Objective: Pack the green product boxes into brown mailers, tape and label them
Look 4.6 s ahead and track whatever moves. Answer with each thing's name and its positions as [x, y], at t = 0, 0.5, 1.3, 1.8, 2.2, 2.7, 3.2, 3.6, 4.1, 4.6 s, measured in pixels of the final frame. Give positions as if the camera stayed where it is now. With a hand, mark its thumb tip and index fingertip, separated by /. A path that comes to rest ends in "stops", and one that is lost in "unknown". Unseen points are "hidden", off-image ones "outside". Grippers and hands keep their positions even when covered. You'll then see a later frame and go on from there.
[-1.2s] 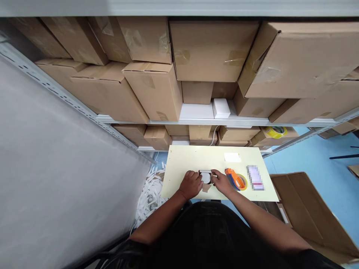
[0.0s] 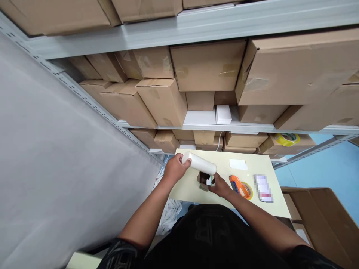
white bottle: [199, 164] [205, 158] [204, 160] [199, 167] [204, 169] [232, 173] [241, 178] [231, 174] [214, 168] [206, 170]
left hand: [190, 161]/[186, 162] [185, 164]/[194, 163] [193, 166]/[207, 171] [189, 175]/[202, 173] [199, 183]/[204, 171] [231, 191]/[228, 174] [244, 200]/[234, 179] [221, 187]/[228, 178] [201, 180]/[210, 174] [191, 176]/[211, 181]
right hand: [209, 188]/[209, 173] [213, 173]/[211, 159] [209, 152]/[203, 145] [204, 154]/[204, 146] [209, 157]/[210, 148] [240, 165]/[234, 154] [249, 171]/[243, 155] [236, 164]/[234, 155] [217, 160]/[215, 156] [237, 156]/[219, 159]

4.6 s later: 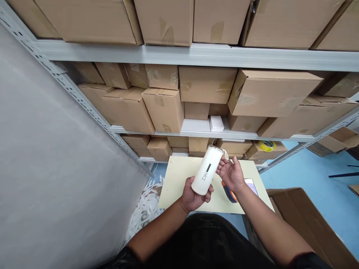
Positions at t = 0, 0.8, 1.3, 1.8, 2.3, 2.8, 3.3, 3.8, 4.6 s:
white bottle: [207, 170] [221, 169] [208, 173] [207, 177] [205, 184] [204, 183] [202, 184] [204, 184] hidden
left hand: [194, 176]/[212, 180] [201, 185]/[201, 175] [203, 190]/[203, 176] [202, 193]/[202, 178] [204, 194]/[202, 178] [204, 193]/[202, 178] [204, 192]/[201, 178] [199, 187]/[202, 180] [203, 193]/[203, 180]
right hand: [234, 155]/[219, 159] [225, 150]/[222, 148] [209, 160]/[211, 157] [207, 170]/[212, 164] [202, 189]/[205, 179] [201, 187]/[203, 177] [204, 189]/[203, 179] [211, 197]/[209, 183] [211, 189]/[211, 181]

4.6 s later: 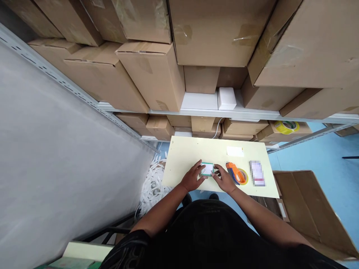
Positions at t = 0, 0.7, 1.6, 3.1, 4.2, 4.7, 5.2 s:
green product box: [206, 170] [201, 164] [178, 137] [179, 140] stops
left hand: [205, 178]/[205, 165] [201, 172]/[199, 162] [178, 147]/[176, 140] outside outside unknown
right hand: [213, 174]/[213, 166] [206, 174]/[202, 163] [183, 149]/[184, 142] unknown

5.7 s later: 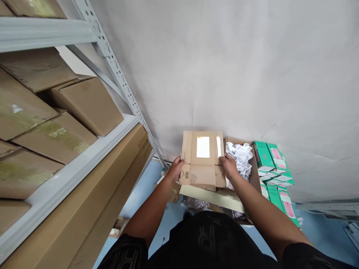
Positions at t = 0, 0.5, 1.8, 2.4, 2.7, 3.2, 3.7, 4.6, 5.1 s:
brown cardboard mailer: [203, 158] [237, 168] outside outside outside outside outside outside outside
left hand: [187, 160]/[187, 158] [222, 164]/[221, 160] outside outside outside outside outside outside outside
right hand: [220, 157]/[219, 156] [261, 179]/[261, 176] outside outside outside outside outside outside outside

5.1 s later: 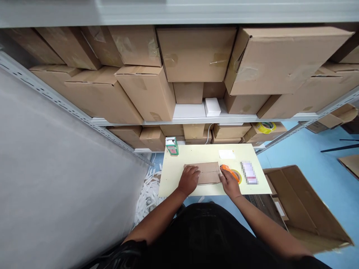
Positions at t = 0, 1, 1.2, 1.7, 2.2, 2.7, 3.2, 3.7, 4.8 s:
brown cardboard mailer: [204, 173] [204, 173] [204, 173] [204, 173] [204, 172] [205, 172] [208, 179] [208, 179] [204, 180]
right hand: [221, 175]/[220, 170] [218, 168]/[215, 169] [217, 168]/[213, 171] [217, 167]/[213, 171] [217, 167]/[214, 169] [220, 169]/[214, 172] [221, 170]/[214, 176] [219, 166]/[214, 172] unknown

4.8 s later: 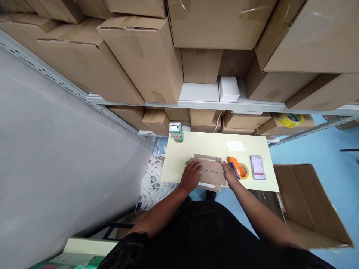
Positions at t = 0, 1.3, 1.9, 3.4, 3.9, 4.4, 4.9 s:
orange and blue tape dispenser: [237, 168] [215, 168] [210, 170] [207, 172] stops
left hand: [201, 172]/[204, 167] [202, 170]/[204, 165] [196, 163]/[199, 167] [197, 169]/[196, 171] [186, 168]/[186, 171] [192, 168]/[192, 170] [199, 185]/[200, 163]

